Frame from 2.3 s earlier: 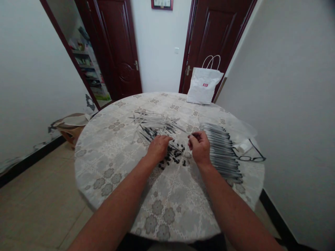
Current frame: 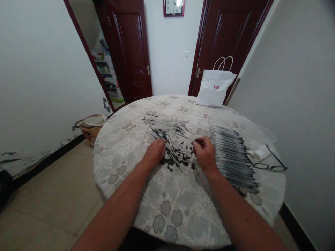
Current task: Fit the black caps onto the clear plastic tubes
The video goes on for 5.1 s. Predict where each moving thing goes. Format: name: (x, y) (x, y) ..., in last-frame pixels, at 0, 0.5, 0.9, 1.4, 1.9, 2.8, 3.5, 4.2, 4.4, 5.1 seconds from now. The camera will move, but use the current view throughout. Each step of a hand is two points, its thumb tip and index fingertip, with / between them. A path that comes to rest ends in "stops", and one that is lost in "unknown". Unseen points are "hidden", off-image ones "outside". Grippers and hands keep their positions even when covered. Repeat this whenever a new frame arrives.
clear plastic pen tube: hidden (172, 143) (171, 143) (170, 143) (172, 145) (227, 134) hidden hidden hidden hidden
clear plastic pen tube: hidden hidden hidden hidden hidden hidden (178, 128) (163, 138) (160, 141) (155, 139)
left hand: (165, 147)/(168, 144) (156, 138)/(155, 136) (160, 139)/(158, 137) (160, 138)/(159, 138) (164, 138)/(162, 138) (156, 136)/(158, 141) (152, 136)/(157, 140) (162, 138)/(162, 137) (162, 138)/(163, 141) (155, 135)/(156, 138)

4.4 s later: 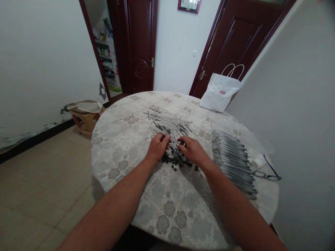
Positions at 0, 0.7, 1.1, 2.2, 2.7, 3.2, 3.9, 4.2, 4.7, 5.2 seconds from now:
left hand: (171, 136)/(170, 139) (163, 132)/(163, 135) (165, 132)/(164, 135) (169, 134)/(166, 135) (165, 132)/(166, 135) (164, 131)/(164, 134) (165, 132)/(165, 134) (166, 132)/(165, 135) (171, 136)/(169, 136) (171, 136)/(169, 136)
right hand: (179, 146)/(177, 144) (182, 150)/(182, 151) (187, 142)/(186, 142) (195, 140)/(190, 135) (185, 145)/(182, 143) (183, 166)/(183, 163) (180, 163)/(177, 162) (178, 165)/(176, 164) (183, 144)/(183, 141) (184, 143)/(183, 142)

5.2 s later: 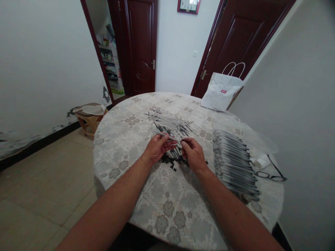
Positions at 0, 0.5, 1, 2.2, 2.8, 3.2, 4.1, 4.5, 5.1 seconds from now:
clear plastic pen tube: (168, 138) (168, 138) (166, 137) (170, 139) (170, 139) (169, 139) (188, 137) (184, 137) (177, 139)
left hand: (169, 136)/(168, 136) (171, 137)/(169, 137) (173, 138)/(171, 138) (175, 141)/(173, 140) (174, 141)/(173, 141) (175, 141)/(174, 142) (176, 146)/(177, 144) (171, 134)/(171, 133) (165, 126)/(163, 126)
right hand: (182, 142)/(182, 141) (180, 144)/(180, 143) (181, 144)/(180, 143) (184, 144)/(182, 147) (182, 145)/(181, 148) (181, 145)/(180, 147) (197, 146)/(194, 145) (194, 147)/(192, 146) (189, 151)/(187, 150)

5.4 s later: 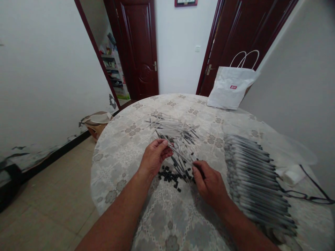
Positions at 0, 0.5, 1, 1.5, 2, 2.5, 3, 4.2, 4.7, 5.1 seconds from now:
clear plastic pen tube: (181, 154) (183, 155) (184, 156) (188, 160) (248, 144) (242, 141) hidden hidden hidden hidden
thin pen refill: hidden hidden hidden hidden hidden hidden hidden (181, 156) (200, 153) (197, 145)
left hand: (168, 142)/(167, 143) (171, 143)/(170, 143) (173, 143)/(171, 143) (179, 148)/(178, 150) (170, 143)/(172, 147) (167, 142)/(168, 146) (167, 142)/(168, 145) (172, 149)/(173, 150) (184, 162)/(186, 160) (178, 158)/(181, 155)
right hand: (195, 169)/(192, 166) (196, 170)/(192, 166) (195, 163)/(196, 167) (201, 170)/(200, 171) (256, 148)/(253, 145) (252, 145)/(247, 142) (200, 164)/(197, 161) (187, 166)/(189, 166) (201, 156)/(198, 159) (205, 154)/(201, 149)

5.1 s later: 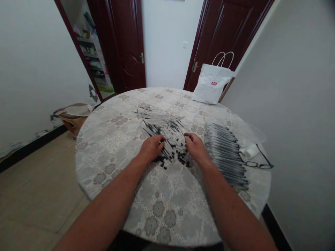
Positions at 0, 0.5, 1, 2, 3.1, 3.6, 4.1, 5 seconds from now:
clear plastic pen tube: hidden hidden (155, 135) (163, 136) (163, 139) (161, 138) (154, 130) (166, 138)
thin pen refill: (181, 132) (175, 132) hidden hidden hidden hidden (163, 139) hidden
left hand: (164, 143)/(167, 141) (153, 135)/(155, 134) (140, 129)/(141, 127) (138, 131)/(140, 129) (150, 137)/(150, 138) (164, 143)/(164, 143) (152, 127)/(152, 129) (168, 137)/(167, 138)
right hand: (187, 138)/(184, 135) (180, 139)/(178, 139) (157, 140)/(159, 139) (168, 145)/(170, 149) (167, 147)/(168, 148) (166, 147)/(166, 148) (167, 145)/(163, 140) (188, 135)/(180, 127)

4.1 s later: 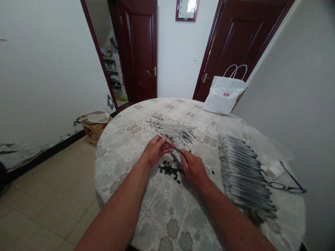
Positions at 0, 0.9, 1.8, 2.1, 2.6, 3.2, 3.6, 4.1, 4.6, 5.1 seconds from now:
clear plastic pen tube: (169, 141) (181, 149) (168, 141) (169, 142) (171, 143) (172, 145) (171, 145) (174, 145) (173, 147) (175, 147)
black pen tip cap: hidden hidden hidden (189, 158) (184, 148) (184, 149) (183, 150) (183, 151) (183, 151) hidden
left hand: (167, 138)/(167, 139) (183, 149)/(182, 149) (170, 140)/(169, 141) (173, 141)/(171, 142) (177, 144)/(174, 143) (179, 145)/(176, 144) (179, 146)/(177, 145) stops
right hand: (181, 156)/(177, 151) (203, 147)/(195, 138) (193, 163)/(191, 162) (191, 161)/(190, 160) (186, 150)/(186, 148) stops

